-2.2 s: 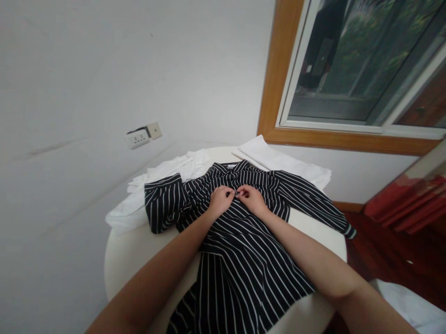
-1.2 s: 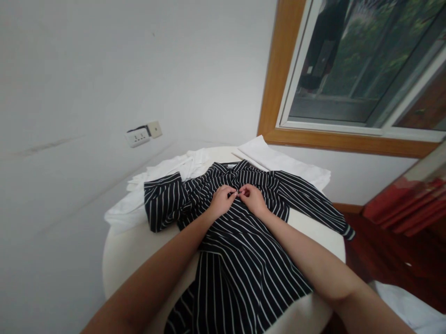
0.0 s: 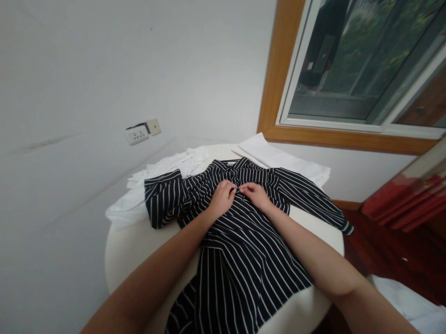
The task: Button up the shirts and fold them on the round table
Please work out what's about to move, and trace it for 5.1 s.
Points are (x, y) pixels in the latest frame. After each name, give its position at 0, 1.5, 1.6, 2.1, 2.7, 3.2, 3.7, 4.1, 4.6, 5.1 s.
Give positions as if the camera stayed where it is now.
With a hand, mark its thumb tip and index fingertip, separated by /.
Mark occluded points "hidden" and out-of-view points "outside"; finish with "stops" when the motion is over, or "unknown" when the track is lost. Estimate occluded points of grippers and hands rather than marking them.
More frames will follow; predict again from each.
left hand: (234, 190)/(237, 190) (233, 194)/(233, 188) (234, 195)/(233, 187) (228, 198)/(232, 188) (253, 213)/(251, 208) (225, 216)/(222, 214) unknown
right hand: (241, 190)/(239, 190) (246, 190)/(241, 187) (249, 190)/(242, 186) (249, 193)/(249, 192) (251, 191)/(249, 193) (252, 191)/(249, 191) (252, 187)/(249, 185) (250, 193)/(248, 195) stops

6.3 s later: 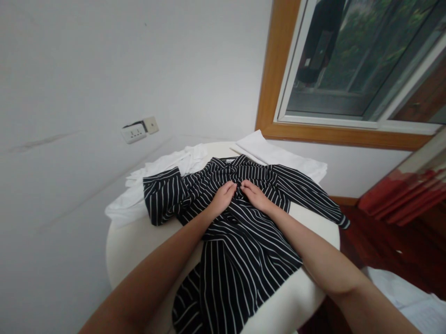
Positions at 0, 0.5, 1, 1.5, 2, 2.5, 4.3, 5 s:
black shirt with white stripes: (240, 223) (240, 223) (240, 223) (240, 223) (240, 223) (240, 223) (241, 223) (235, 207)
left hand: (236, 185)/(234, 193) (238, 186)/(236, 194) (238, 188)/(237, 195) (237, 189)/(236, 198) (238, 186)/(237, 198) (236, 185)/(235, 195) (245, 205)/(227, 211) (204, 189)/(204, 189)
right hand: (242, 188)/(243, 191) (243, 187)/(243, 191) (242, 190)/(241, 193) (239, 192)/(241, 191) (240, 193)/(239, 192) (238, 190)/(239, 192) (255, 200)/(264, 200) (271, 183)/(274, 182)

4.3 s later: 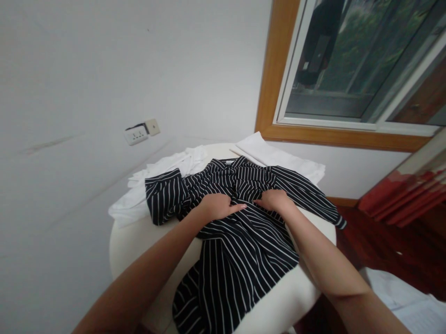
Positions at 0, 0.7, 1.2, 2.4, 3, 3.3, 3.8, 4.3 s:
black shirt with white stripes: (240, 224) (234, 208) stops
left hand: (243, 206)/(226, 211) (204, 190)/(204, 190) (227, 190)/(227, 187) (230, 200)/(230, 204) (235, 202)/(230, 201) (233, 201)/(230, 201) (235, 202)/(230, 204) (232, 194)/(230, 198)
right hand: (253, 201)/(263, 200) (269, 184)/(272, 183) (256, 182)/(252, 181) (250, 195)/(246, 194) (239, 197)/(246, 194) (248, 197)/(246, 196) (247, 191)/(248, 193) (238, 195)/(239, 196)

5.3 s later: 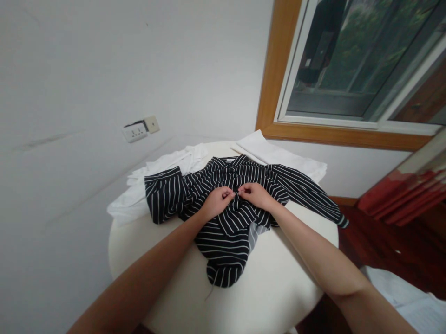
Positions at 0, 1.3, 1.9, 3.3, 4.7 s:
left hand: (234, 194)/(234, 196) (231, 190)/(233, 195) (232, 192)/(234, 196) (233, 195)/(234, 197) (230, 209)/(232, 189)
right hand: (240, 194)/(238, 196) (236, 192)/(234, 192) (237, 197)/(234, 194) (235, 192)/(240, 199) (248, 209)/(241, 191)

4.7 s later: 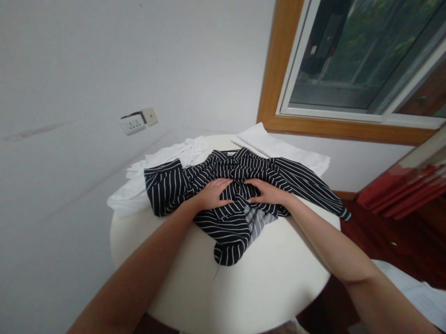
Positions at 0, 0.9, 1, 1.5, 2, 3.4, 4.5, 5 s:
left hand: (232, 202)/(233, 182) (233, 207)/(236, 206) (233, 205)/(236, 207) (234, 204)/(236, 199) (233, 208)/(237, 202) (242, 205)/(237, 203) (243, 205)/(239, 204) (242, 200)/(237, 203)
right hand: (250, 202)/(243, 184) (245, 201)/(244, 198) (245, 208)/(244, 204) (259, 198)/(258, 199) (250, 208)/(252, 208) (246, 195)/(250, 198) (248, 198)/(250, 196) (255, 193)/(251, 195)

